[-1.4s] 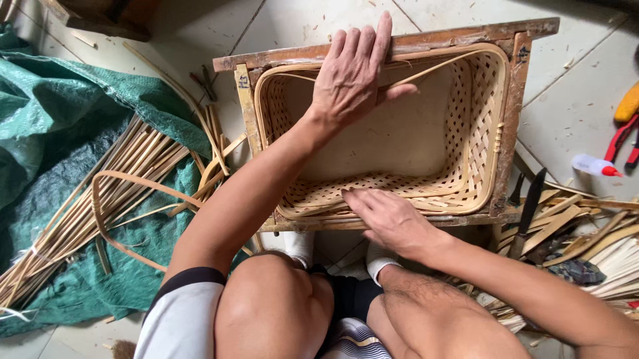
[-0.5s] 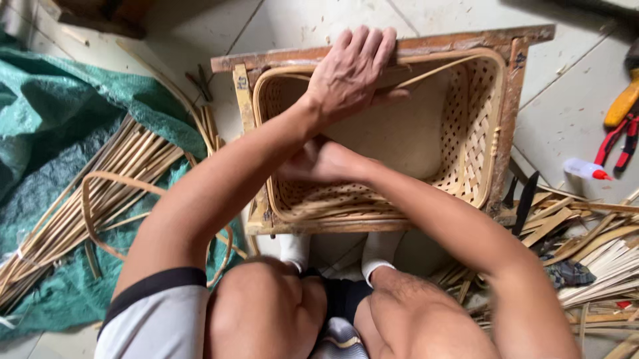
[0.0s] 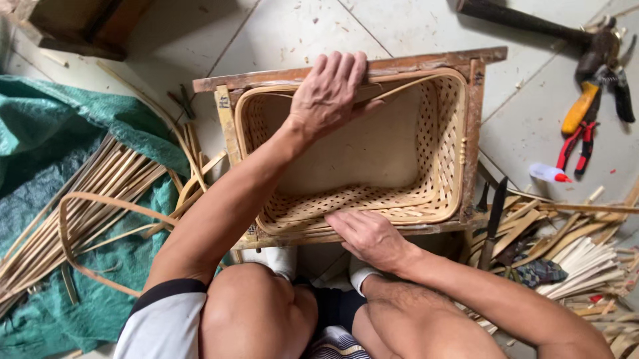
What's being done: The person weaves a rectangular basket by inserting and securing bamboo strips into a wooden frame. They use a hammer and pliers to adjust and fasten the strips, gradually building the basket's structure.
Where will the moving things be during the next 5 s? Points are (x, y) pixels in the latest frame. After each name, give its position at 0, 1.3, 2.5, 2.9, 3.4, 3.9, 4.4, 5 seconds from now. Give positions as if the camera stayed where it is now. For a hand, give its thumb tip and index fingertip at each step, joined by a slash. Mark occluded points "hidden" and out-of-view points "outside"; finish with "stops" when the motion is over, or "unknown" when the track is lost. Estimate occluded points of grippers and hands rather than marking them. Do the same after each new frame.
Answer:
red and black pliers: (582, 138) (582, 138) (582, 138) (582, 138) (582, 138) (582, 138) (610, 105) (438, 256)
long thin bamboo rim strip: (369, 99) (346, 96) (335, 105) (334, 95) (337, 89) (345, 89) (331, 88) (333, 83)
left hand: (380, 103)/(357, 50) (403, 220)/(394, 207) (410, 224)/(392, 218) (420, 221)/(389, 211) (449, 161)/(441, 157) (447, 156)/(439, 155) (446, 156)/(437, 154) (459, 154)/(445, 153)
right hand: (345, 246)/(330, 217) (451, 199)/(452, 199) (443, 207)/(441, 204) (462, 184)/(484, 157) (495, 211)/(502, 200) (581, 123)/(605, 117) (578, 132)/(608, 130) (421, 283)/(414, 246)

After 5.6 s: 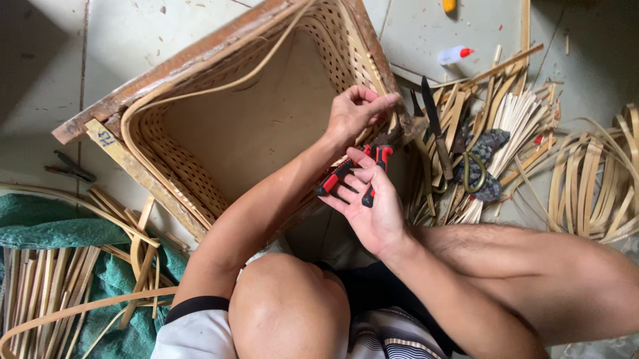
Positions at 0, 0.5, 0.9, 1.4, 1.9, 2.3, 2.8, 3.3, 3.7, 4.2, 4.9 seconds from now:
red and black pliers: (369, 162) (372, 156) (375, 164) (377, 164) (541, 101) (429, 118) (436, 30) (412, 33) (405, 35) stops
long thin bamboo rim strip: (238, 83) (232, 86) (238, 83) (224, 86) (233, 71) (240, 68) (242, 70) (261, 56) (253, 60) (258, 58) (264, 66)
left hand: (391, 96)/(376, 101) (390, 90)/(373, 96) (398, 102)/(377, 102) (397, 98)/(376, 103) (358, 154)/(352, 150) (360, 154)/(355, 146) (313, 102)/(286, 54) (282, 55)/(217, 18) (277, 55)/(217, 23) (279, 53)/(216, 17) (276, 59)/(220, 23)
right hand: (363, 174)/(350, 152) (370, 179)/(361, 170) (368, 173)/(351, 154) (372, 180)/(360, 170) (515, 140)/(549, 125) (428, 143)/(441, 104) (433, 71)/(444, 36) (410, 58)/(431, 31) (317, 214)/(287, 186) (222, 200)/(220, 192) (208, 181)/(195, 173)

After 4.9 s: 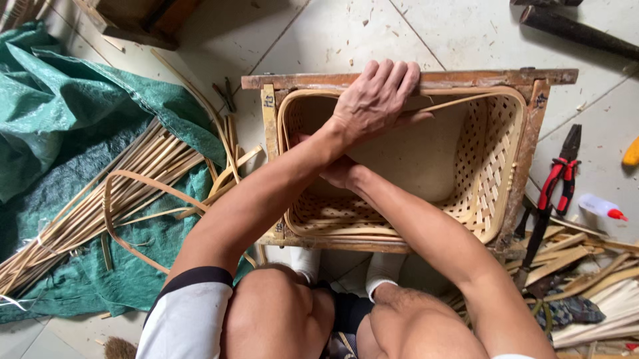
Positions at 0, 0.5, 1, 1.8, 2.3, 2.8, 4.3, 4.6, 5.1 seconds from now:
long thin bamboo rim strip: (414, 111) (412, 112) (418, 105) (410, 102) (412, 101) (409, 100) (389, 110) (400, 111) (392, 117)
left hand: (430, 116)/(408, 62) (427, 112)/(409, 62) (431, 110)/(412, 52) (424, 102)/(405, 60) (424, 101)/(405, 60) (423, 100)/(405, 60) (284, 125)/(255, 94) (291, 132)/(278, 97) (297, 126)/(272, 92)
right hand: (302, 161)/(296, 147) (300, 165)/(297, 156) (361, 230)/(365, 214) (353, 245)/(351, 219) (358, 256)/(350, 224) (349, 255)/(354, 224) (374, 113)/(362, 120) (384, 100)/(367, 104) (368, 129)/(367, 142)

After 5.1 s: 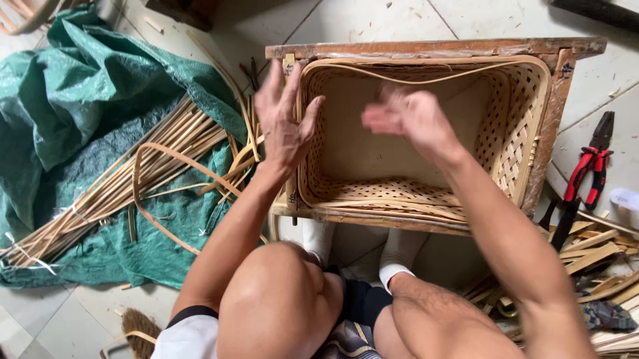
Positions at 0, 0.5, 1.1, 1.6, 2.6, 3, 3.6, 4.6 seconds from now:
long thin bamboo rim strip: (414, 83) (442, 85) (443, 86) (433, 84) (438, 68) (437, 68) (441, 77) (434, 63)
left hand: (318, 91)/(297, 52) (461, 97)/(439, 39) (449, 74)/(448, 37) (438, 68)/(428, 34) (440, 62)/(425, 34) (448, 65)/(424, 29) (427, 50)/(436, 13) (367, 106)/(337, 54)
right hand: (388, 94)/(386, 111) (321, 135)/(313, 130) (324, 141)/(319, 135) (361, 205)/(367, 172) (369, 227)/(372, 194) (382, 230)/(382, 195) (383, 239)/(388, 190) (458, 79)/(484, 37)

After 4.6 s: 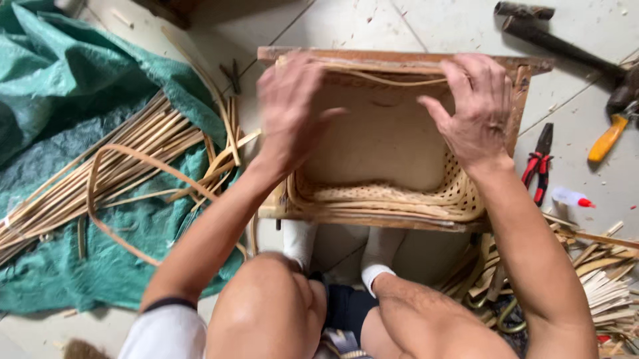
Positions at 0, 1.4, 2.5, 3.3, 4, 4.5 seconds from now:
flat bamboo brace strip: hidden hidden (494, 113) (420, 105) (404, 110) (407, 114)
left hand: (343, 117)/(319, 67) (249, 166)/(231, 160) (305, 154)/(273, 125) (300, 150)/(271, 119) (288, 161)/(286, 126) (291, 158)/(271, 132)
right hand: (422, 97)/(442, 64) (453, 145)/(454, 122) outside/(410, 21) (324, 109)/(299, 95) (318, 135)/(300, 129) (326, 134)/(314, 119)

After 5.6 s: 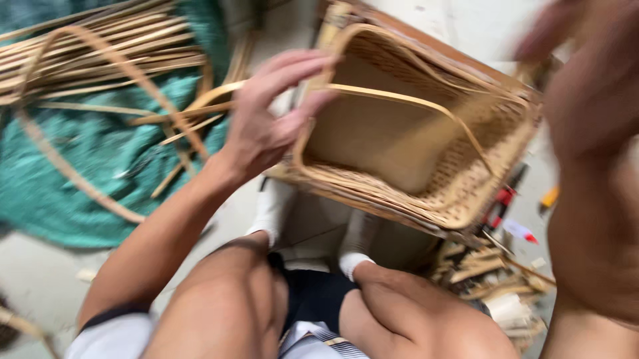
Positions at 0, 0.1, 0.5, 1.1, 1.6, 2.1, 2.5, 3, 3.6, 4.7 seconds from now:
long thin bamboo rim strip: (439, 80) (439, 80) (439, 80) (439, 80) (439, 80) (439, 80) (439, 80) (439, 80) (439, 80) (463, 73)
flat bamboo brace strip: (464, 120) (510, 133) (428, 108) (421, 125) (407, 125) (402, 139) (397, 124) (413, 129) stops
left hand: (332, 106)/(329, 73) (320, 120)/(299, 75) (320, 128)/(304, 90) (314, 129)/(300, 90) (312, 124)/(298, 85) (304, 132)/(317, 100) (244, 95)/(244, 80) (323, 98)/(322, 93) (387, 214)/(403, 192) (468, 82)/(495, 48)
right hand: (416, 70)/(427, 38) (453, 50)/(459, 41) (398, 75)/(391, 46) (384, 96)/(375, 65) (370, 108)/(356, 80) (345, 134)/(324, 119) (364, 130)/(358, 107) (436, 128)/(489, 65) (523, 122)/(543, 102) (503, 114)/(514, 97)

